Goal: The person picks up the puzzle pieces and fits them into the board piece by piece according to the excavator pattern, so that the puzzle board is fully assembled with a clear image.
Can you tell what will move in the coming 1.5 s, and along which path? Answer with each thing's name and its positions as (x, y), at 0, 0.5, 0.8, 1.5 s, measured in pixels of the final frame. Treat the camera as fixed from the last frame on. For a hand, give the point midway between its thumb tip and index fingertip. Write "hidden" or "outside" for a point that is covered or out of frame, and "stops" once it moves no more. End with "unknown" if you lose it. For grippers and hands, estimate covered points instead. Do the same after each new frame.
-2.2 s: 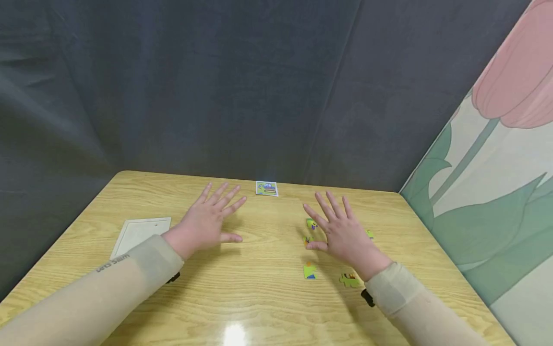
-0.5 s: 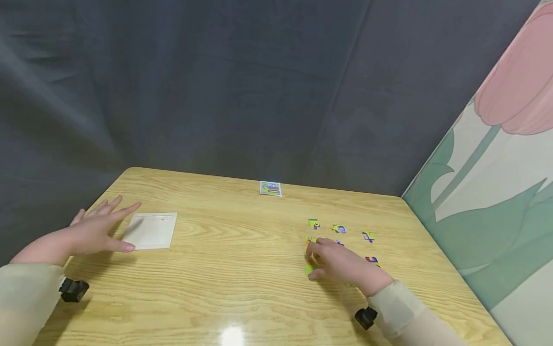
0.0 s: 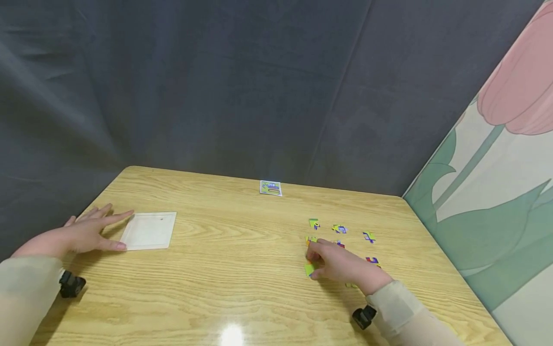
white square puzzle board: (148, 231) (148, 230) (163, 230) (256, 237)
green corner puzzle piece with blue triangle: (310, 269) (310, 269) (309, 269) (278, 247)
left hand: (135, 227) (137, 230) (153, 232) (245, 235)
right hand: (316, 270) (317, 269) (316, 269) (288, 241)

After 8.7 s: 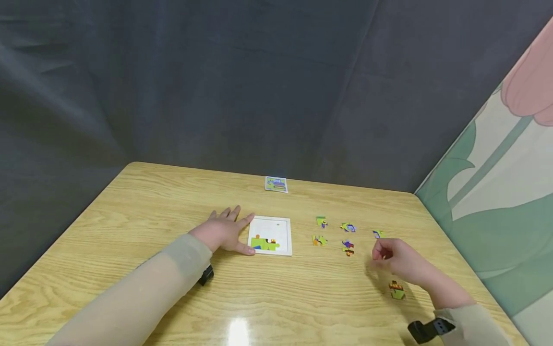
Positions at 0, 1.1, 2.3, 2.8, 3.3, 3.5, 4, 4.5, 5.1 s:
green corner puzzle piece with orange track: (397, 290) (396, 290) (339, 264) (308, 245) (287, 240) (283, 242) stops
right hand: (378, 263) (404, 293) (349, 260) (318, 242) (297, 236) (293, 238) (290, 241) (292, 238) (321, 236)

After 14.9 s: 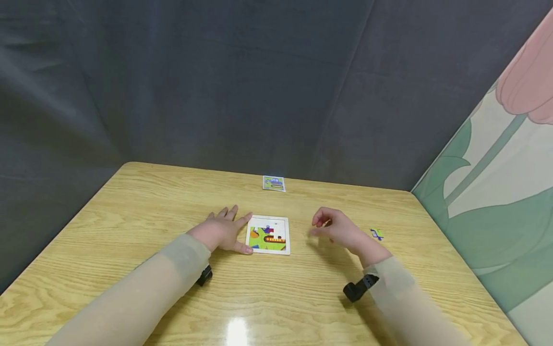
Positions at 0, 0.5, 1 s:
right hand: (319, 228) (379, 247) (389, 261)

